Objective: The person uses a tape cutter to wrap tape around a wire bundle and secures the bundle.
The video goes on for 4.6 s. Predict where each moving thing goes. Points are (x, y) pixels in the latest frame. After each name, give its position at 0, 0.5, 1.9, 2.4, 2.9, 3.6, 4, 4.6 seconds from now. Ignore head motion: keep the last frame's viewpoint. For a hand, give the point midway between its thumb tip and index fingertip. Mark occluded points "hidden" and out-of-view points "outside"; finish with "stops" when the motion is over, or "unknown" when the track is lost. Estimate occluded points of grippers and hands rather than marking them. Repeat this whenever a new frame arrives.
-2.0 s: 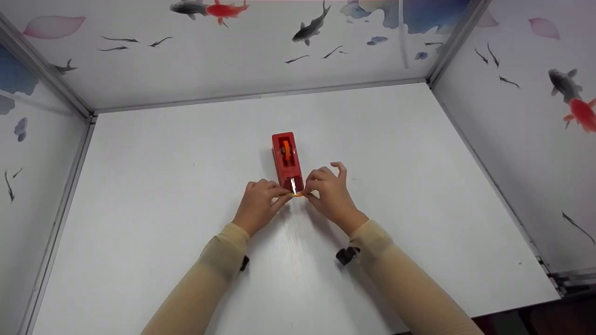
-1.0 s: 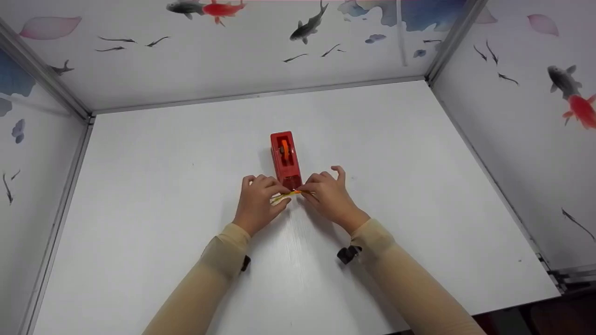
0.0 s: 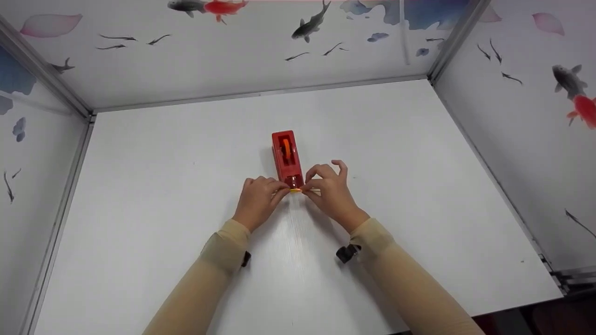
left hand: (295, 192) (294, 195) (292, 195) (293, 190) (295, 187) (300, 174) (300, 172) (296, 198)

